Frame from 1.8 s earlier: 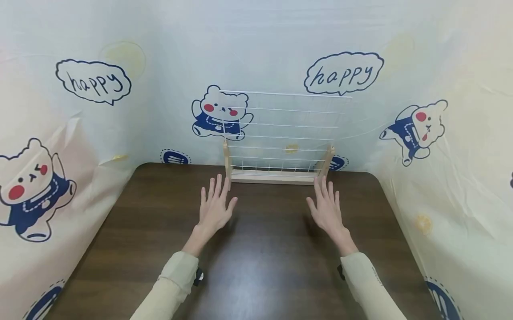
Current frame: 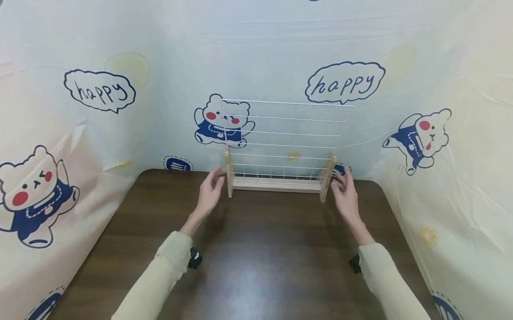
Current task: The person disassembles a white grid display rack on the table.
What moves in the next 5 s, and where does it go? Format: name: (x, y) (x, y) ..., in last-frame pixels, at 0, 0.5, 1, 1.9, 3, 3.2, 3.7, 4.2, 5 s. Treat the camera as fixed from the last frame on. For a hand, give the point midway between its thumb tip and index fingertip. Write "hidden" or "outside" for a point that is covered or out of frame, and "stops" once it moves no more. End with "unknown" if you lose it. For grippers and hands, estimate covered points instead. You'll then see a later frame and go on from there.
left hand: (215, 172) (209, 150) (215, 140) (221, 140) (221, 134) (221, 133) (222, 132) stops
right hand: (332, 174) (335, 155) (333, 145) (329, 145) (330, 142) (330, 141) (329, 140) (329, 139) (330, 136)

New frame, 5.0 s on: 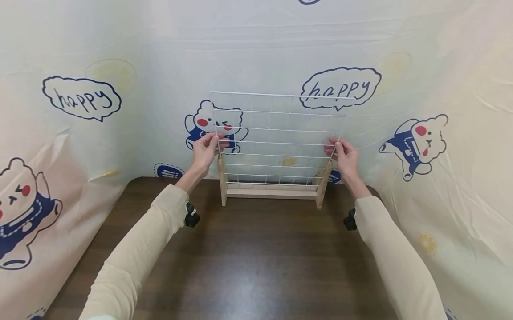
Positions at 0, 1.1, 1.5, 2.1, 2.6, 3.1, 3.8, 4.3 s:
white wire grid panel: (277, 143) (276, 138) (277, 135) (277, 131) (277, 127) (277, 124) (277, 117) (277, 115)
left hand: (213, 135) (212, 128) (210, 127) (210, 122) (208, 118) (208, 112) (205, 107) (205, 105)
right hand: (326, 142) (328, 136) (329, 132) (331, 129) (332, 124) (334, 120) (336, 112) (336, 109)

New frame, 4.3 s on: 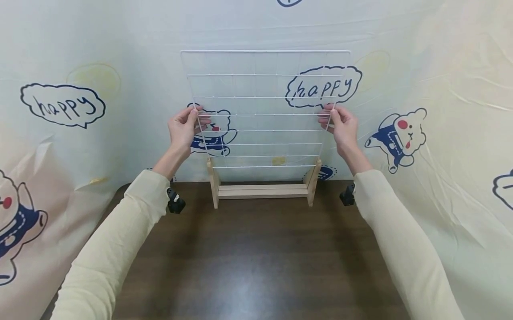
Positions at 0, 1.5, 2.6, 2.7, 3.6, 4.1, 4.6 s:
white wire grid panel: (264, 115) (266, 105) (266, 114) (266, 116) (266, 135) (270, 143) (271, 155)
left hand: (191, 107) (187, 95) (188, 103) (187, 105) (191, 125) (196, 134) (200, 144)
right hand: (321, 107) (327, 96) (325, 107) (325, 109) (323, 129) (325, 138) (323, 150)

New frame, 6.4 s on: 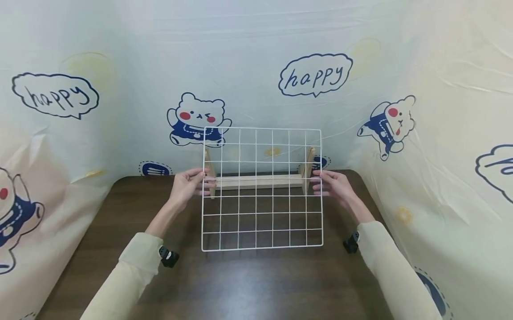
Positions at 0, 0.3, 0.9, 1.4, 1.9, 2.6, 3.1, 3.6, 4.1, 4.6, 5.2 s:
white wire grid panel: (264, 185) (264, 189) (262, 196) (262, 203) (262, 210) (261, 221) (261, 228) (262, 232) (261, 235) (262, 238) (261, 240)
left hand: (199, 172) (200, 177) (198, 185) (198, 190) (199, 196) (199, 208) (200, 215) (201, 218) (201, 223) (202, 226) (201, 228)
right hand: (310, 172) (310, 177) (308, 184) (308, 190) (307, 196) (306, 207) (305, 214) (306, 218) (304, 221) (304, 223) (305, 226)

